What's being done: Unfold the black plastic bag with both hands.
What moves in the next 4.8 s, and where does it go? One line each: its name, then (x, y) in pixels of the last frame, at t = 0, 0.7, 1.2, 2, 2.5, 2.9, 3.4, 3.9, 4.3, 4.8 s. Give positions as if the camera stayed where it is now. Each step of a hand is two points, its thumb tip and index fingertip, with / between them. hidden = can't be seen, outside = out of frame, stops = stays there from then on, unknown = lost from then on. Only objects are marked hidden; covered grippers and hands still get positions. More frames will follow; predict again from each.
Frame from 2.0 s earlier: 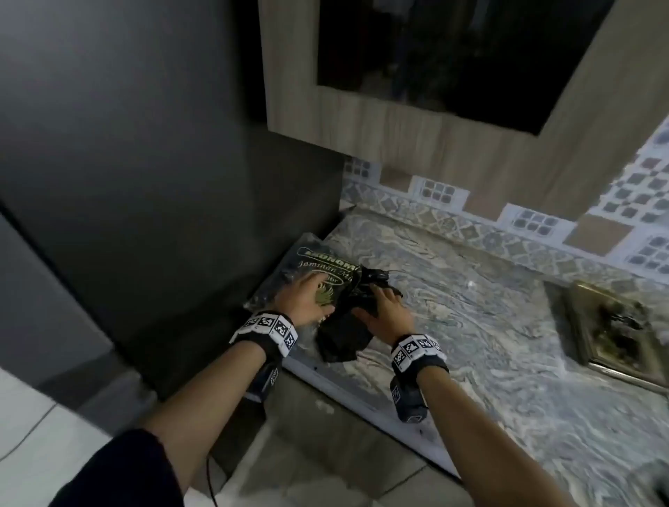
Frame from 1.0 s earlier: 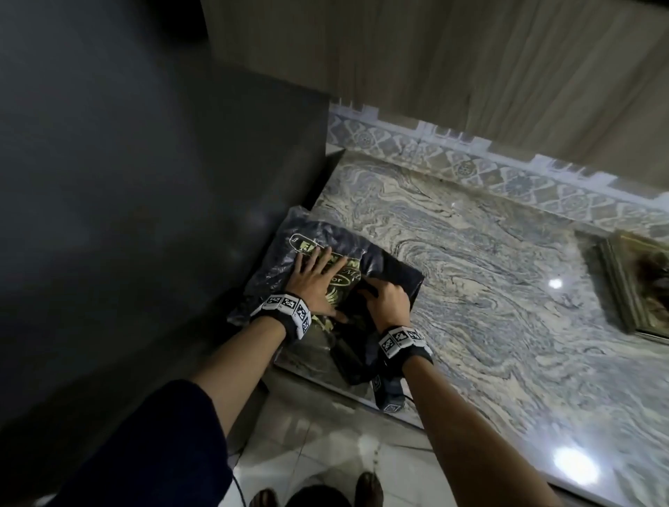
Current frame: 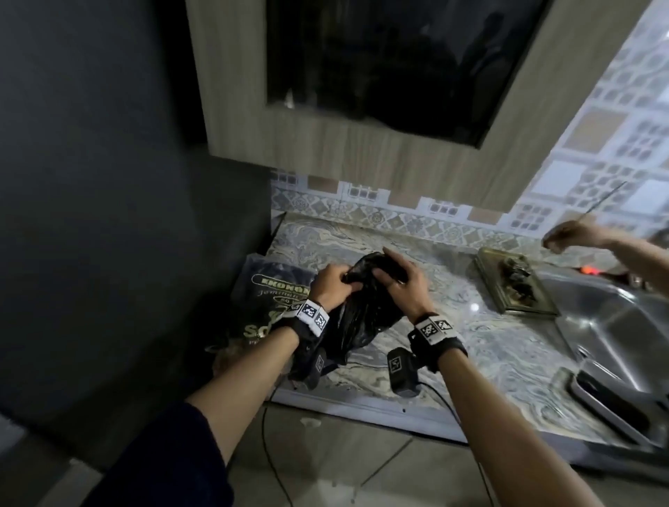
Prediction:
black plastic bag: (361, 305) (310, 362) (244, 447) outside outside outside outside outside outside outside
left hand: (362, 288)/(357, 285) (284, 321)/(288, 306) (190, 340)/(199, 358) (232, 349)/(208, 331) (149, 392)/(147, 380) (255, 443)/(210, 321) (194, 461)/(229, 423) (277, 506)/(261, 443) outside/(277, 492) outside
right hand: (371, 272)/(378, 252) (322, 308)/(308, 300) (269, 342)/(248, 339) (259, 412)/(261, 307) (342, 356)/(337, 345) (308, 352)/(279, 328) (291, 448)/(261, 427) outside/(290, 475) outside/(307, 496) outside

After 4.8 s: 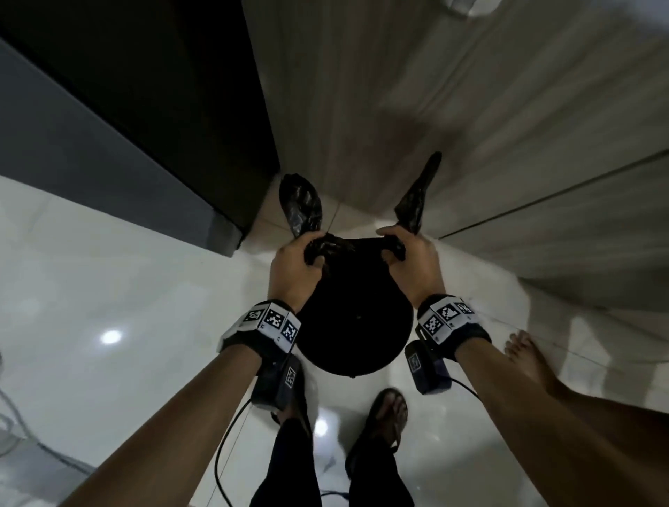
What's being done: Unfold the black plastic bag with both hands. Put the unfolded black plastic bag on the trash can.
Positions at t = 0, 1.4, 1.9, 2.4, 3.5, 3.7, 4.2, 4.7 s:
left hand: (320, 259)/(326, 234) (331, 247)/(341, 243) (336, 248)/(348, 235) (330, 253)/(332, 231) (330, 255)/(345, 260) (343, 247)/(339, 263) (333, 255)/(347, 241) (336, 252)/(346, 251)
right hand: (390, 255)/(377, 235) (387, 250)/(371, 246) (374, 250)/(359, 236) (372, 258)/(369, 238) (379, 227)/(367, 251) (363, 247)/(365, 261) (361, 255)/(350, 251) (370, 274)/(352, 261)

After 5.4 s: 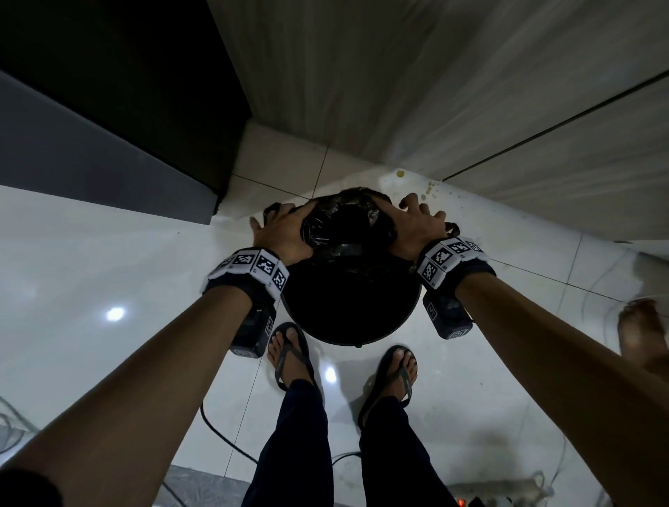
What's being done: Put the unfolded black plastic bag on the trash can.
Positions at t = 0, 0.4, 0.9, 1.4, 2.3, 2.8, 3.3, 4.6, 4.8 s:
black plastic bag: (350, 228) (357, 214) (347, 233) (347, 245) (345, 283) (344, 291) (340, 272) (344, 292) (344, 298)
left hand: (315, 251)/(314, 198) (336, 204)/(342, 181) (332, 251)/(322, 194) (323, 270)/(295, 215) (328, 341)/(267, 284) (297, 296)/(273, 266) (325, 257)/(319, 209) (318, 347)/(268, 301) (301, 351)/(265, 301)
right hand: (370, 240)/(377, 194) (377, 184)/(377, 165) (370, 227)/(371, 195) (383, 250)/(407, 211) (396, 322)/(427, 277) (409, 289)/(432, 256) (343, 250)/(360, 204) (388, 330)/(427, 296) (394, 343)/(429, 297)

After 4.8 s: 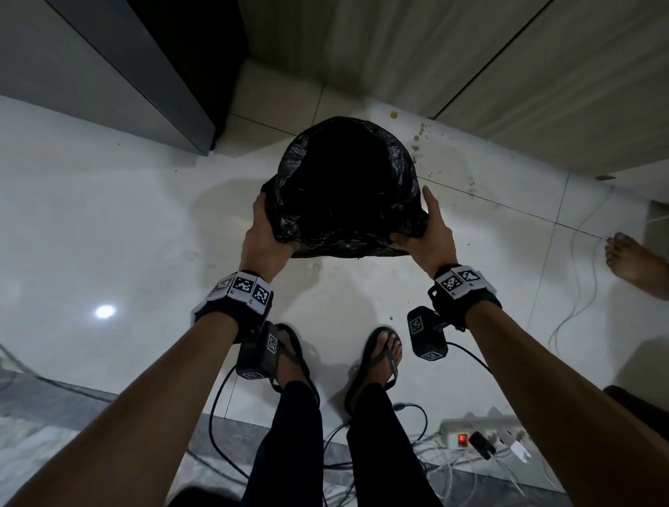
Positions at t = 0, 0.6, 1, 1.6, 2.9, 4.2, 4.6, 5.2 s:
black plastic bag: (345, 188) (345, 187) (347, 187) (345, 183) (343, 162) (340, 156) (345, 169) (347, 172)
left hand: (304, 241)/(267, 192) (294, 241)/(275, 222) (292, 239)/(272, 212) (343, 220)/(273, 207) (306, 158)/(288, 174) (324, 103)/(332, 90) (304, 126)/(304, 130) (305, 184)/(270, 125)
right hand: (394, 235)/(427, 190) (387, 238)/(415, 196) (395, 232)/(412, 196) (368, 205)/(427, 192) (384, 174)/(399, 169) (355, 86)/(346, 83) (393, 120)/(391, 102) (400, 181)/(421, 136)

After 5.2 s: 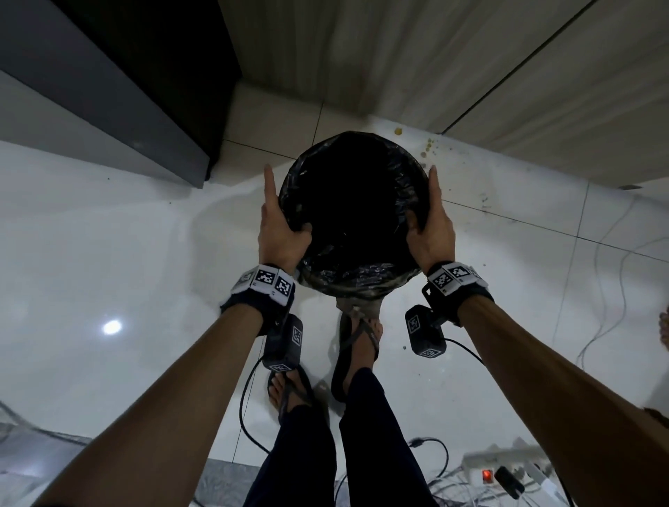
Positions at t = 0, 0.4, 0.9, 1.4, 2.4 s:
black plastic bag: (353, 211) (356, 214) (356, 216) (351, 186) (257, 64)
round trash can: (354, 222) (354, 222) (354, 222) (351, 195) (268, 91)
left hand: (308, 227)/(266, 166) (336, 258)/(270, 206) (365, 298)/(272, 233) (321, 245)/(261, 191) (246, 150)/(171, 88)
right hand: (412, 216)/(434, 168) (384, 248)/(444, 204) (376, 274)/(442, 237) (379, 237)/(439, 192) (292, 138)/(338, 57)

